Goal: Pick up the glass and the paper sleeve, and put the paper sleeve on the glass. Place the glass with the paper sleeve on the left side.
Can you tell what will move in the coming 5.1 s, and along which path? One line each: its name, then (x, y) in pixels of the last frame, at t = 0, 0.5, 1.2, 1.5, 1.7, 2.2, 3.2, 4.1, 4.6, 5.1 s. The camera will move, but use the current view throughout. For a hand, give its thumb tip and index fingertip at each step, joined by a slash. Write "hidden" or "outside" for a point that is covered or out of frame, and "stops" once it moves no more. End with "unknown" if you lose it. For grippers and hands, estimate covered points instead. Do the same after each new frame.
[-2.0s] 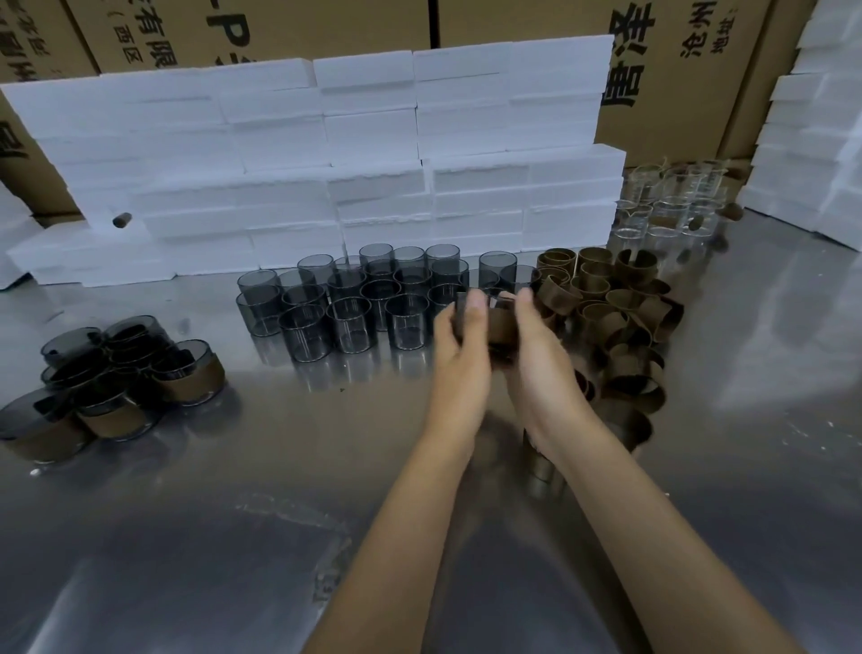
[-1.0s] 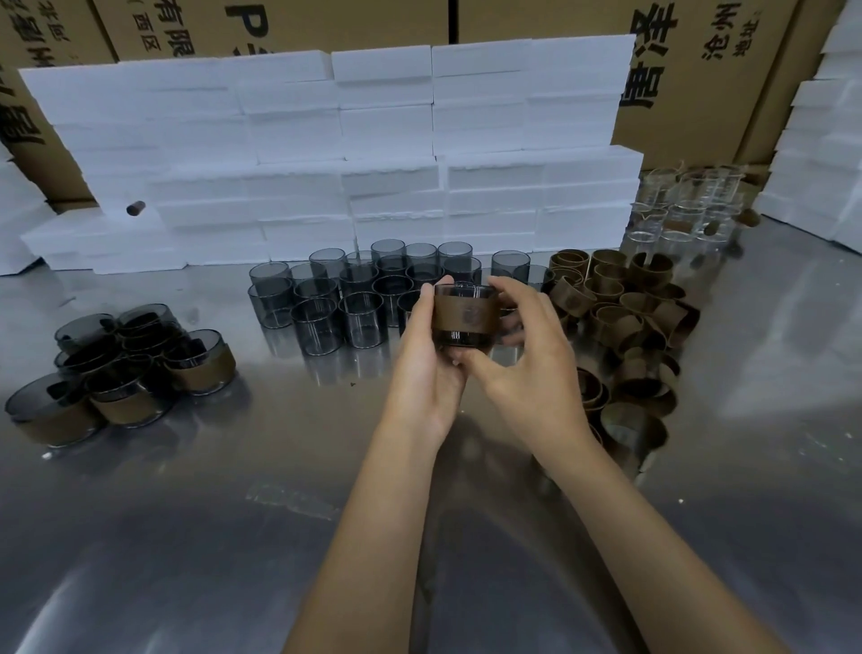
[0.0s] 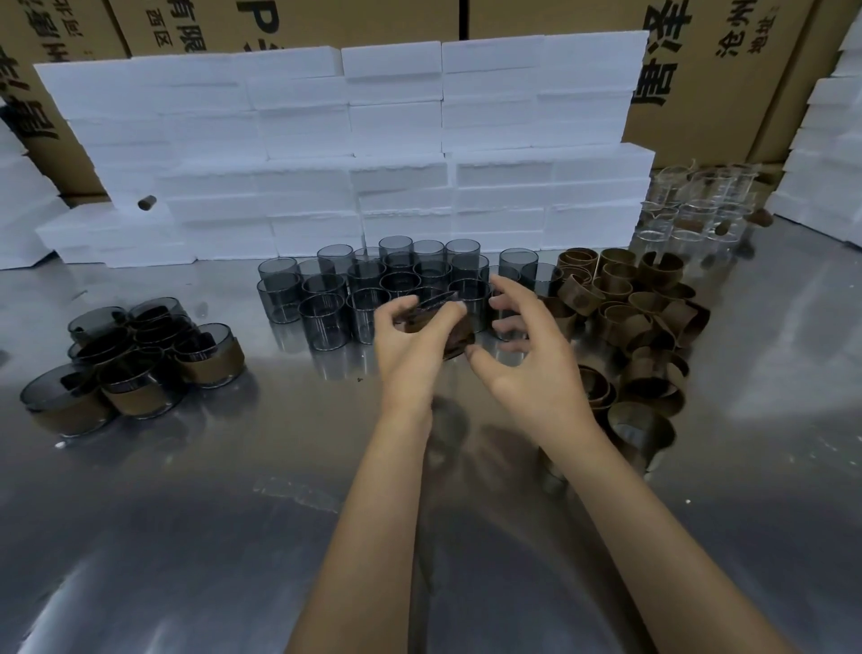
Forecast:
smoky glass with brown sleeve: (439, 328) (358, 350) (298, 365) (241, 369) (200, 390) stops
smoky ribbed glass: (327, 322) (327, 322) (327, 322) (327, 322) (327, 322) (322, 320) (510, 304) (502, 314) (508, 324) (494, 321)
left hand: (462, 304)/(423, 296) (384, 332)/(339, 319) (369, 339)/(364, 325) (312, 344)/(288, 337) (291, 352)/(247, 341) (331, 334)/(325, 313) (494, 299)/(481, 290) (500, 290)/(508, 302) (494, 295)/(514, 309) (482, 286)/(486, 305)
right hand: (468, 348)/(489, 278) (494, 346)/(497, 311) (484, 351)/(478, 330) (486, 349)/(481, 330) (485, 348)/(481, 331) (486, 348)/(477, 338) (505, 285)/(481, 293) (511, 287)/(502, 281) (534, 284)/(487, 305) (507, 288)/(502, 294)

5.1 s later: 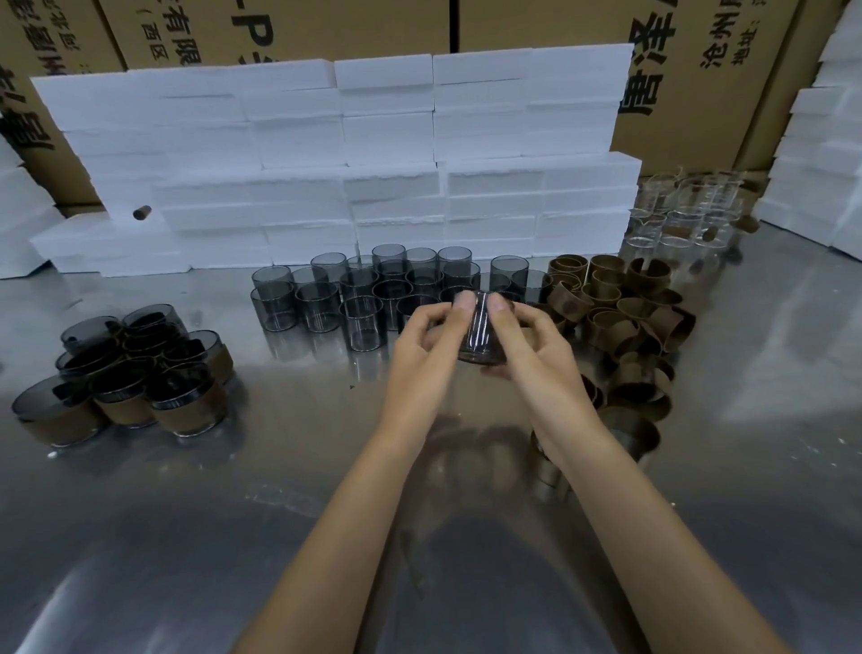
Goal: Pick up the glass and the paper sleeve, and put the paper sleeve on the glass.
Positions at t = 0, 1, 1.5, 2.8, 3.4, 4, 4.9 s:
smoky ribbed glass: (481, 328) (479, 322) (495, 331) (481, 312) (475, 322) (460, 332) (450, 344)
brown paper sleeve: (546, 323) (546, 323) (546, 323) (546, 323) (549, 322) (552, 321) (517, 311)
left hand: (469, 294)/(474, 311) (463, 292)/(480, 307) (479, 312)/(490, 314) (451, 324)/(459, 288) (433, 298)/(457, 281) (452, 303)/(459, 309) (440, 311)/(454, 320)
right hand: (493, 296)/(491, 300) (500, 292)/(484, 318) (527, 298)/(482, 316) (519, 312)/(485, 316) (454, 321)/(489, 291) (544, 314)/(533, 299) (523, 313)/(517, 319)

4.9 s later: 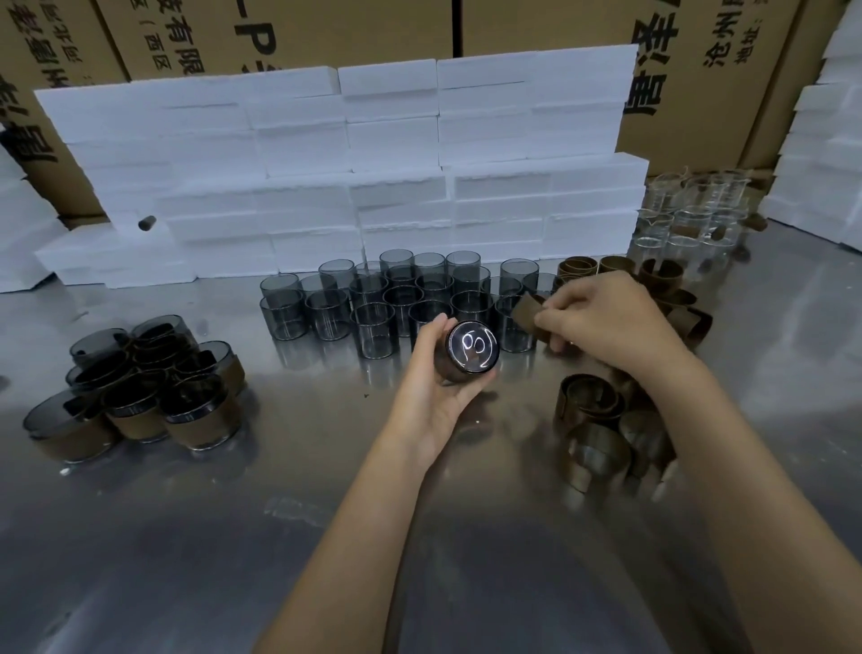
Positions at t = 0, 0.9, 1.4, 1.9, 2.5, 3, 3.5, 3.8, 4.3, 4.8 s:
smoky ribbed glass: (467, 351) (477, 345) (484, 348) (493, 348) (467, 382) (484, 394) (484, 390) (489, 396) (493, 397) (535, 357)
brown paper sleeve: (533, 316) (478, 354) (482, 355) (491, 359) (466, 376) (482, 384) (482, 379) (487, 384) (492, 391) (538, 356)
left hand: (456, 318)/(470, 326) (478, 315)/(484, 319) (480, 315)/(490, 322) (492, 326)/(496, 329) (447, 336)/(454, 352) (461, 325)/(475, 353) (456, 308)/(463, 361) (450, 310)/(469, 365) (446, 308)/(458, 365) (552, 348)/(523, 338)
right hand: (541, 318)/(535, 324) (486, 280)/(464, 313) (496, 288)/(466, 329) (516, 291)/(491, 340) (477, 311)/(460, 345) (467, 333)/(457, 343) (468, 323)/(462, 345) (483, 320)/(511, 366) (482, 313)/(515, 367) (562, 281)/(553, 349)

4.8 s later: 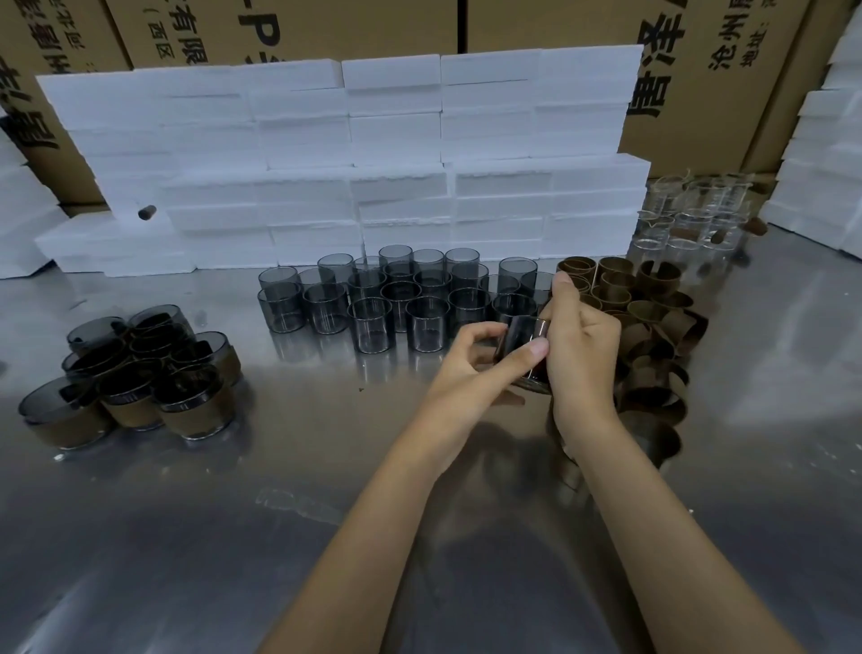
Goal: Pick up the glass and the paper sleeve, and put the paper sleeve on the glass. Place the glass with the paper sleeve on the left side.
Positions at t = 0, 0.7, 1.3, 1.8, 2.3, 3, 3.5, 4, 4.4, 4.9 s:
smoky ribbed glass: (527, 353) (458, 308) (462, 324) (376, 361) (290, 363) (255, 358) stops
smoky ribbed glass: (373, 325) (373, 325) (373, 325) (373, 325) (373, 325) (374, 331) (463, 314) (480, 321) (469, 314) (481, 316)
brown paper sleeve: (531, 353) (458, 310) (462, 333) (366, 357) (290, 375) (259, 369) stops
left hand: (545, 346)/(518, 335) (420, 305)/(467, 307) (490, 313)/(478, 319) (408, 355)/(354, 349) (379, 351)/(361, 326) (382, 342)/(373, 333) (459, 302)/(442, 307) (458, 310)/(466, 314) (452, 297)/(456, 312) (459, 300)/(466, 314)
right hand: (558, 280)/(547, 347) (488, 295)/(457, 301) (481, 314)/(467, 302) (477, 344)/(462, 336) (475, 345)/(462, 339) (472, 344)/(458, 343) (471, 289)/(455, 308) (510, 293)/(467, 319) (486, 287)/(481, 305) (512, 284)/(465, 317)

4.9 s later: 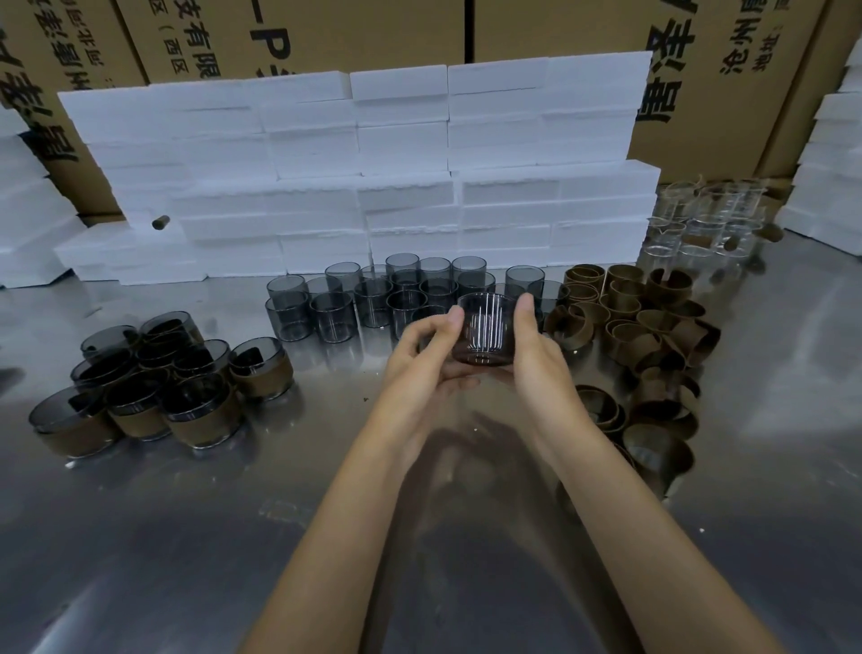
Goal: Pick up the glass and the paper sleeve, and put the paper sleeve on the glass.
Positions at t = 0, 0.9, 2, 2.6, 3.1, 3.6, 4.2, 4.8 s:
smoky ribbed glass: (483, 329) (473, 333) (478, 355) (487, 332) (464, 348) (481, 330) (463, 329) (458, 335)
left hand: (463, 312)/(471, 325) (466, 302)/(464, 327) (457, 322)/(484, 351) (485, 357)/(474, 303) (448, 318)/(452, 320) (492, 351)/(470, 293) (436, 301)/(447, 286) (463, 321)/(451, 310)
right hand: (517, 295)/(470, 328) (492, 295)/(457, 321) (513, 302)/(469, 330) (512, 308)/(474, 328) (484, 323)/(460, 334) (508, 309)/(474, 325) (459, 318)/(480, 312) (570, 328)/(567, 323)

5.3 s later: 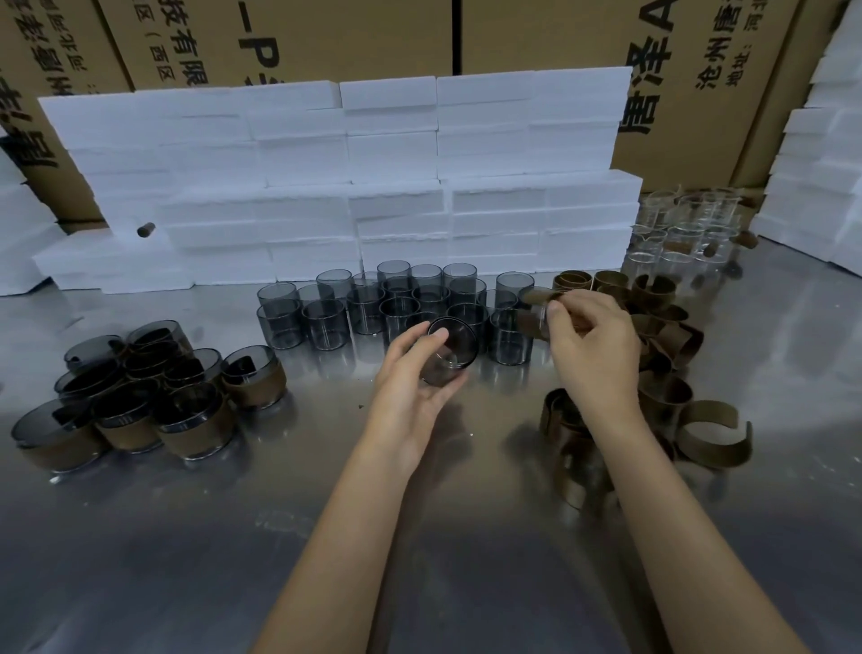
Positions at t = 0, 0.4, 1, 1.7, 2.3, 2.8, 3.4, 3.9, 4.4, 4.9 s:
smoky ribbed glass: (446, 349) (447, 346) (473, 350) (482, 348) (471, 386) (476, 399) (491, 412) (478, 378) (482, 368) (505, 358)
brown paper sleeve: (543, 313) (477, 338) (480, 348) (483, 354) (473, 382) (478, 394) (493, 401) (478, 379) (485, 372) (505, 360)
left hand: (449, 335)/(440, 326) (483, 338)/(443, 317) (489, 348)/(466, 328) (485, 334)/(466, 328) (451, 337)/(467, 349) (465, 332)/(488, 357) (465, 337)/(467, 390) (445, 304)/(454, 370) (417, 303)/(468, 337) (494, 333)/(511, 327)
right hand: (557, 306)/(550, 303) (473, 338)/(475, 344) (482, 303)/(453, 334) (504, 302)/(480, 331) (488, 326)/(472, 358) (465, 336)/(456, 351) (468, 345)/(482, 365) (464, 328)/(445, 356) (489, 322)/(445, 348) (510, 326)/(472, 343)

